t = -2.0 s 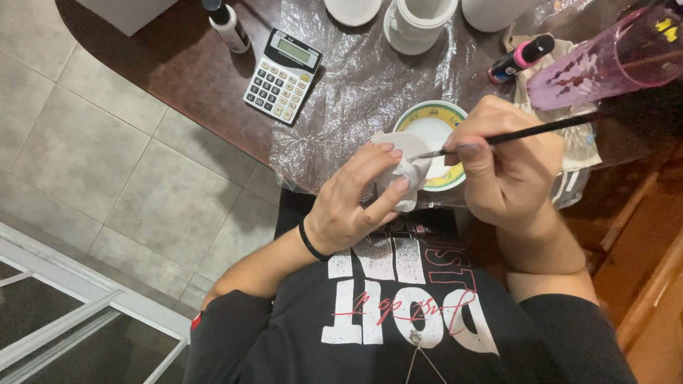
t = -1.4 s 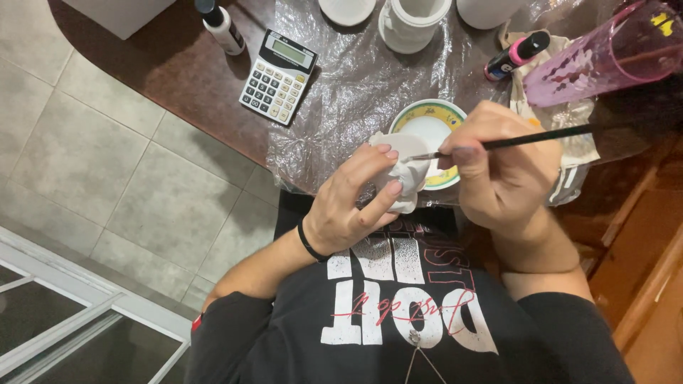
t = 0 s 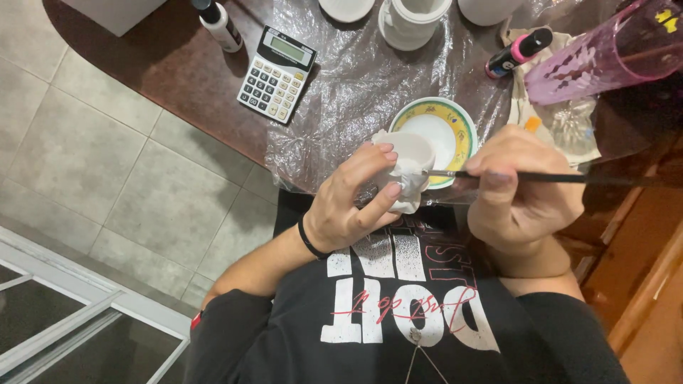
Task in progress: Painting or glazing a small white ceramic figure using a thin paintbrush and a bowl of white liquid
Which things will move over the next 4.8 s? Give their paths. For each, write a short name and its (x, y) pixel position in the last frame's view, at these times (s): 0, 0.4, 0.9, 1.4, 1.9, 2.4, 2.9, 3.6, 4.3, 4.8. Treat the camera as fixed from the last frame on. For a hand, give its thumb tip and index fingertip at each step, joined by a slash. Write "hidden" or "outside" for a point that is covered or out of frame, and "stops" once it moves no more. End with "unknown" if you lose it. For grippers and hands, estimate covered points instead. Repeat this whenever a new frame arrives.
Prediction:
thin black paintbrush: (539, 177) (545, 193) (550, 190) (527, 240) (542, 210) (543, 218) (546, 214) (517, 272) (517, 270) (494, 275)
left hand: (407, 201)/(397, 188) (408, 200)/(398, 187) (405, 202)/(395, 187) (404, 217)/(381, 179) (399, 220)/(384, 188) (401, 218)/(386, 186) (402, 218)/(384, 190) (400, 218)/(386, 181) (406, 212)/(394, 181) (404, 215)/(400, 183)
right hand: (498, 173)/(480, 167) (492, 180)/(482, 174) (514, 178)/(497, 171) (481, 225)/(469, 209) (500, 197)/(471, 194) (517, 204)/(490, 195) (501, 204)/(474, 191) (487, 250)/(478, 229) (473, 252)/(460, 224) (456, 259)/(444, 227)

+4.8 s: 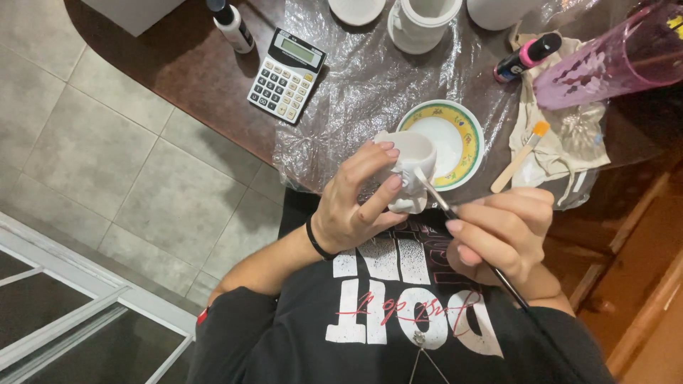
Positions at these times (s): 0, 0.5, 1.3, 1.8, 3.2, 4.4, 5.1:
small white ceramic figure: (410, 171) (409, 171) (410, 170) (409, 168) (405, 173) (378, 164) (390, 176)
thin black paintbrush: (499, 277) (494, 273) (487, 272) (483, 274) (528, 279) (549, 160) (537, 177)
left hand: (410, 216)/(405, 184) (414, 213)/(404, 184) (413, 211)/(409, 182) (412, 210)/(409, 180) (416, 209)/(369, 149) (397, 203)/(324, 131) (403, 217)/(344, 178)
right hand: (461, 261)/(450, 229) (453, 254)/(442, 224) (448, 250)/(438, 223) (442, 248)/(433, 222) (464, 250)/(452, 223) (484, 154)/(477, 162) (491, 179)/(492, 175)

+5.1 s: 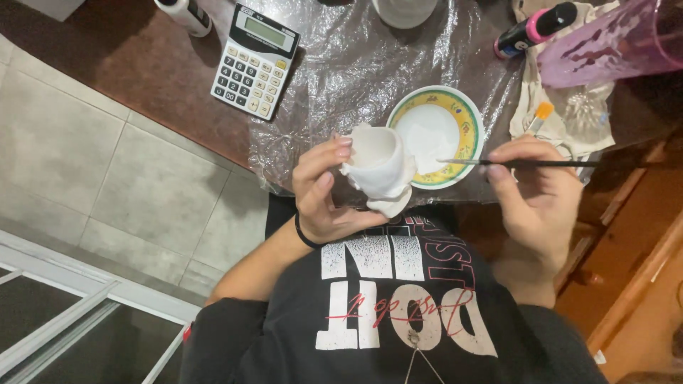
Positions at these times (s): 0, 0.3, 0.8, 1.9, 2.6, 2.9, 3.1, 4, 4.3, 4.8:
small white ceramic figure: (378, 170) (385, 169) (384, 170) (382, 170) (384, 173) (384, 173) (383, 174) (380, 175) (387, 180) (379, 177)
thin black paintbrush: (542, 163) (545, 210) (530, 214) (519, 253) (537, 204) (541, 195) (541, 198) (547, 216) (533, 178) (554, 161)
left hand: (393, 212)/(323, 179) (393, 208)/(349, 194) (389, 209)/(360, 206) (390, 211)/(357, 199) (389, 212)/(356, 207) (390, 212)/(356, 210) (391, 213)/(353, 211) (393, 214)/(330, 199) (390, 218)/(342, 208) (396, 219)/(323, 194)
right hand: (490, 165)/(492, 160) (505, 206)/(509, 199) (468, 208)/(462, 198) (447, 227)/(446, 217) (476, 200)/(467, 194) (471, 193)/(465, 193) (485, 197)/(474, 194) (493, 203)/(485, 202) (484, 182)/(479, 184) (510, 151)/(505, 158)

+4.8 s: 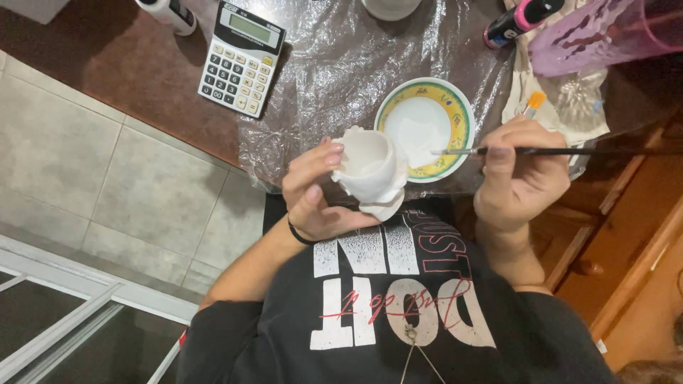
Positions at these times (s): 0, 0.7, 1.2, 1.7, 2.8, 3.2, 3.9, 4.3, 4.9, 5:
small white ceramic figure: (371, 172) (362, 171) (377, 177) (378, 180) (373, 178) (371, 178) (360, 175) (350, 173) (381, 222) (383, 220)
thin black paintbrush: (550, 151) (533, 160) (542, 201) (537, 176) (545, 218) (545, 211) (515, 180) (519, 172) (546, 212) (542, 230)
left hand: (390, 213)/(312, 192) (391, 216)/(327, 174) (384, 209)/(345, 191) (383, 210)/(350, 196) (391, 213)/(339, 187) (386, 215)/(337, 187) (390, 218)/(323, 177) (371, 227)/(313, 153) (350, 265)/(378, 160) (353, 263)/(371, 145)
right hand: (504, 142)/(500, 149) (455, 151)/(455, 149) (501, 204)/(479, 198) (471, 186)/(455, 188) (490, 219)/(472, 210) (485, 208)/(465, 199) (448, 166)/(445, 164) (476, 163)/(466, 159) (502, 220)/(502, 211) (507, 227)/(511, 221)

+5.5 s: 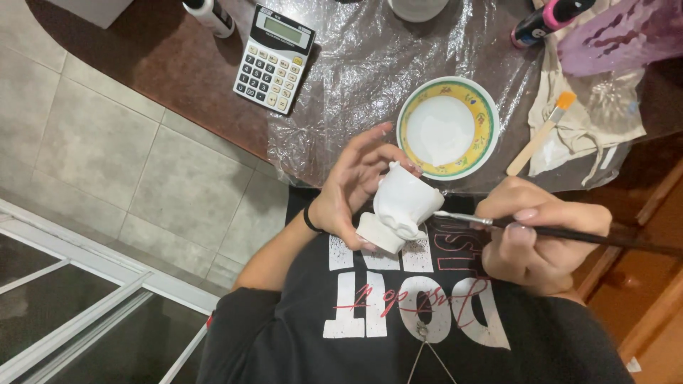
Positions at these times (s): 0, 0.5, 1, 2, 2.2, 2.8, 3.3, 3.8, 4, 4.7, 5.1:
small white ceramic figure: (401, 207) (399, 200) (400, 197) (403, 200) (402, 200) (394, 202) (391, 205) (389, 205) (385, 204) (380, 202) (371, 199)
thin black paintbrush: (558, 233) (554, 211) (556, 195) (553, 220) (552, 219) (567, 180) (573, 122) (562, 107) (561, 114) (549, 137) (543, 118)
left hand: (371, 250)/(387, 126) (376, 246)/(397, 152) (380, 243)/(396, 153) (382, 246)/(399, 158) (381, 245)/(399, 156) (375, 247)/(392, 155) (369, 251)/(391, 158) (365, 249)/(389, 156) (361, 249)/(386, 155) (349, 249)/(380, 153) (343, 248)/(376, 152)
right hand: (519, 226)/(539, 214) (521, 205)/(542, 197) (510, 193)/(523, 183) (474, 208)/(475, 198) (466, 213)/(472, 200) (489, 187)/(492, 181) (491, 158)/(488, 147) (489, 142)/(484, 129) (486, 154)/(481, 143) (516, 143)/(494, 150) (493, 132)/(478, 146)

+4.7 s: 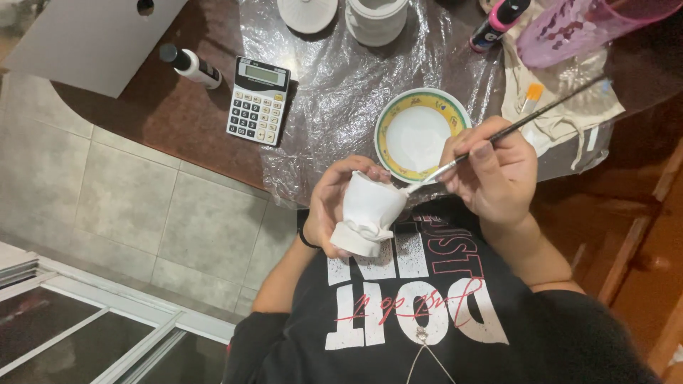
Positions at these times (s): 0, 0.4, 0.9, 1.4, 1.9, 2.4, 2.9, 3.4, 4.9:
small white ceramic figure: (369, 213) (362, 212) (360, 210) (360, 211) (361, 209) (359, 198) (356, 203) (366, 204) (368, 203)
thin black paintbrush: (508, 130) (501, 113) (500, 111) (494, 111) (495, 105) (555, 142) (489, 136) (495, 165) (505, 184)
left hand: (346, 260)/(363, 169) (341, 260)/(361, 168) (338, 256)/(360, 164) (338, 256)/(361, 166) (338, 255)/(362, 165) (331, 234)/(361, 155) (332, 218)/(370, 157) (346, 242)/(361, 149) (346, 243)/(362, 150)
right hand: (478, 140)/(462, 150) (458, 134)/(451, 148) (454, 135)/(445, 151) (442, 140)/(433, 158) (441, 135)/(433, 152) (479, 138)/(480, 140) (432, 146)/(444, 146) (441, 173)/(435, 180) (446, 188)/(442, 190)

